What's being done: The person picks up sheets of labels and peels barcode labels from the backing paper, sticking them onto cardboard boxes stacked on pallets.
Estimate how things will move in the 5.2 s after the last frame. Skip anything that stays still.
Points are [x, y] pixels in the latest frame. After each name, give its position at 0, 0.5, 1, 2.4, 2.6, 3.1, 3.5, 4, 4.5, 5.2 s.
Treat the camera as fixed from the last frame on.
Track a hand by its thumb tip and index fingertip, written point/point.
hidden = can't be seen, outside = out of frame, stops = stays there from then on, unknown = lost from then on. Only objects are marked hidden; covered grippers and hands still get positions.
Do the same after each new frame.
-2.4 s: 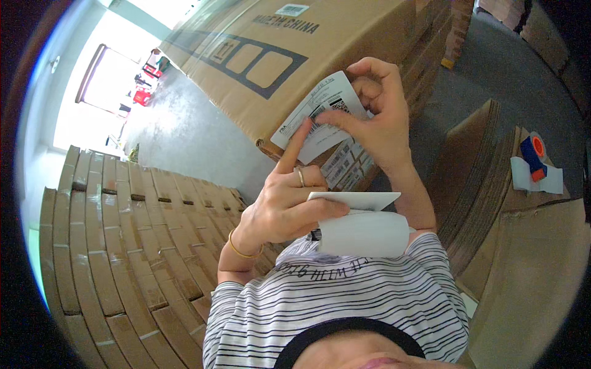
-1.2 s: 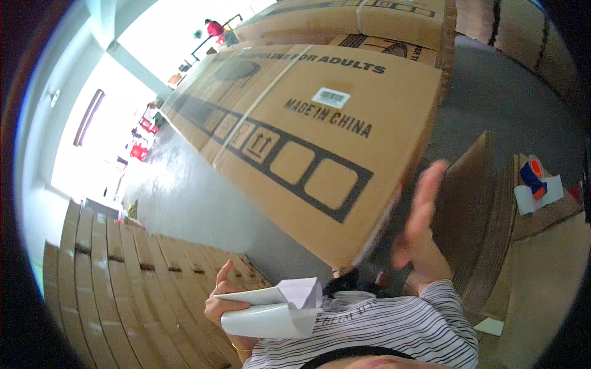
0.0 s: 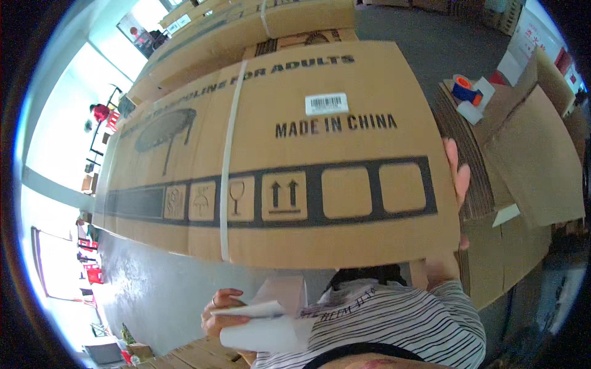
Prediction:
folded white strip of label sheets: [263, 325] [325, 324] [396, 322] [359, 328] [366, 314] [364, 306] [363, 291] [361, 295] [348, 323] [432, 315]
white barcode label: hidden hidden [386, 317] [378, 270] [374, 265] [372, 259] [373, 251] stops
left hand: [249, 324]/[246, 318] [313, 321]/[307, 318] [363, 307]/[364, 301] [347, 318]/[352, 320] [356, 302]/[359, 303] [351, 296]/[358, 294] [350, 282]/[359, 281] [344, 284]/[358, 286] [339, 316]/[338, 310] [411, 287]/[413, 279]
right hand: [477, 205]/[449, 143] [355, 336]/[350, 321] [419, 332]/[411, 313] [396, 263]/[427, 240] [389, 255]/[419, 241] [386, 253]/[417, 242] [381, 248]/[413, 240] [396, 261]/[407, 253] [374, 325]/[373, 307] [475, 302]/[466, 290]

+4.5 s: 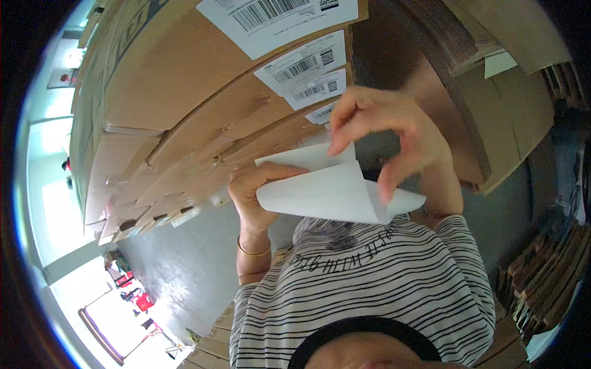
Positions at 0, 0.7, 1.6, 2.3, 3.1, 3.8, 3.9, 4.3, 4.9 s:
folded white strip of label sheets: [319, 186] [447, 143] [422, 41] [416, 60] [397, 58] [407, 79] [423, 84] [437, 76] [435, 80]
white barcode label: hidden [452, 98] [434, 14] outside outside outside stops
left hand: [308, 184]/[303, 176] [400, 118]/[396, 104] [402, 74]/[400, 57] [401, 71]/[402, 57] [379, 75]/[383, 53] [382, 92]/[390, 77] [406, 98]/[409, 83] [437, 90]/[429, 79] [437, 106]/[429, 90]
right hand: [355, 175]/[340, 142] [503, 99]/[478, 86] [428, 3]/outside [306, 11]/outside [306, 7]/outside outside/[294, 3] [325, 2]/[304, 17] outside outside

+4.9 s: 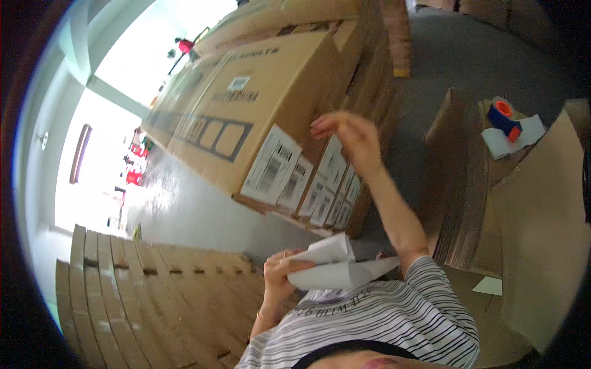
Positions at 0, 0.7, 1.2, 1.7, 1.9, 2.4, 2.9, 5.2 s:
folded white strip of label sheets: [331, 265] [355, 243] [410, 162] [386, 72] [389, 57] [390, 12] [413, 6] [409, 10]
white barcode label: hidden hidden hidden [392, 66] [385, 44] [398, 4] outside outside
left hand: [312, 276]/[311, 265] [338, 231]/[335, 229] [394, 172]/[391, 158] [381, 82]/[375, 76] [380, 62]/[375, 55] [394, 24]/[389, 16] [402, 9]/[402, 4] [405, 12]/[403, 9]
right hand: [330, 146]/[306, 135] [368, 237]/[364, 217] [414, 120]/[415, 114] [407, 64]/[403, 56] [396, 45]/[392, 40] [405, 7]/[400, 1] outside outside

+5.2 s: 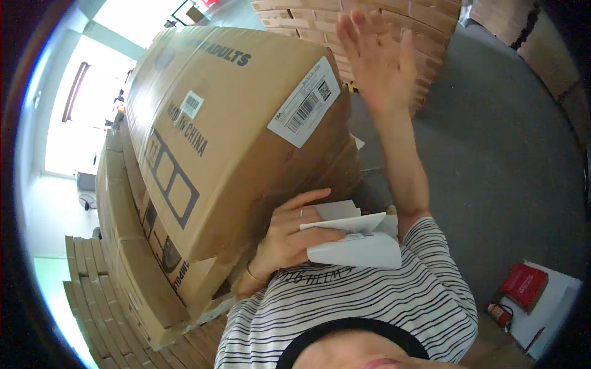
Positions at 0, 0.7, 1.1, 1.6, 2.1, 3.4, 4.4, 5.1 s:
folded white strip of label sheets: [354, 240] [399, 151] [432, 88] [414, 99] [424, 63] [407, 74] [400, 181] [400, 166]
white barcode label: hidden hidden [415, 82] [404, 82] [316, 51] [304, 56] [304, 56] hidden
left hand: [336, 244]/[341, 231] [370, 172]/[369, 151] [396, 89]/[393, 79] [397, 128]/[393, 115] [409, 86]/[406, 80] [394, 93]/[394, 84] [420, 252]/[417, 286] [409, 188]/[393, 177]
right hand: [412, 40]/[362, 21] [423, 111]/[426, 96] [426, 63]/[413, 49] [400, 38]/[390, 32] [297, 49]/[263, 33] [280, 66]/[264, 46] [423, 139]/[391, 160] [355, 176]/[364, 190]

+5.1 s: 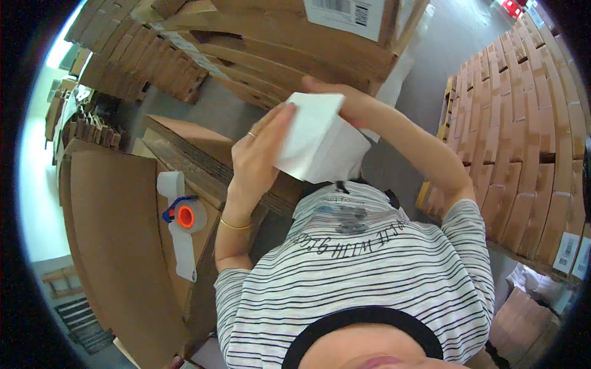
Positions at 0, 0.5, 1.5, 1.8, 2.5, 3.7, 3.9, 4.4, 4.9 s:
folded white strip of label sheets: [319, 138] [293, 118] [353, 158] [369, 164] [313, 168] [329, 141] [330, 136] [332, 133] [355, 157]
white barcode label: hidden [313, 141] [364, 167] [407, 188] [397, 121] [336, 85] [337, 84] [337, 83] [343, 79]
left hand: [290, 145]/[288, 110] [290, 133]/[285, 113] [350, 178]/[356, 163] [349, 175]/[357, 161] [296, 172]/[304, 161] [318, 132]/[323, 130] [318, 125]/[318, 125] [319, 120]/[321, 120] [342, 150]/[343, 149]
right hand: [302, 93]/[295, 112] [329, 135]/[323, 104] [387, 159]/[388, 145] [456, 179]/[458, 163] [413, 129]/[440, 111] [351, 98]/[371, 95] [351, 97]/[372, 94] [347, 99]/[377, 92] [367, 128]/[390, 107]

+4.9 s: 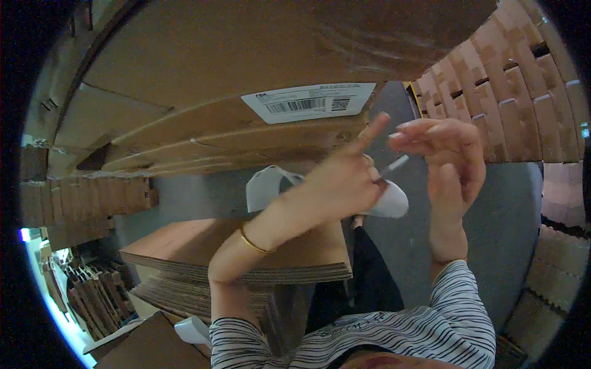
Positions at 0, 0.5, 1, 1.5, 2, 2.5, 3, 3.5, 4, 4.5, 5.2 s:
folded white strip of label sheets: [385, 192] [383, 255] [366, 256] [369, 231] [402, 178] [403, 203] [461, 152] [452, 140] [431, 130] [430, 134] [425, 154]
white barcode label: hidden hidden hidden [387, 240] [431, 187] [503, 71] [416, 54] [401, 51] [374, 43] stops
left hand: [362, 193]/[363, 190] [361, 268]/[374, 260] [348, 266]/[353, 251] [349, 238]/[352, 232] [385, 205]/[387, 195] [379, 205]/[377, 196] [446, 165]/[451, 145] [434, 144]/[443, 133] [411, 138]/[420, 124] [413, 147]/[424, 130] [409, 165]/[418, 152]
right hand: [425, 171]/[435, 107] [345, 147]/[330, 118] [398, 278]/[413, 252] [399, 226]/[404, 200] [442, 165]/[444, 151] [488, 86]/[479, 65] [409, 40]/[383, 8] [383, 38]/[371, 1] [359, 34]/outside [384, 34]/[360, 29] [362, 111]/[364, 58]

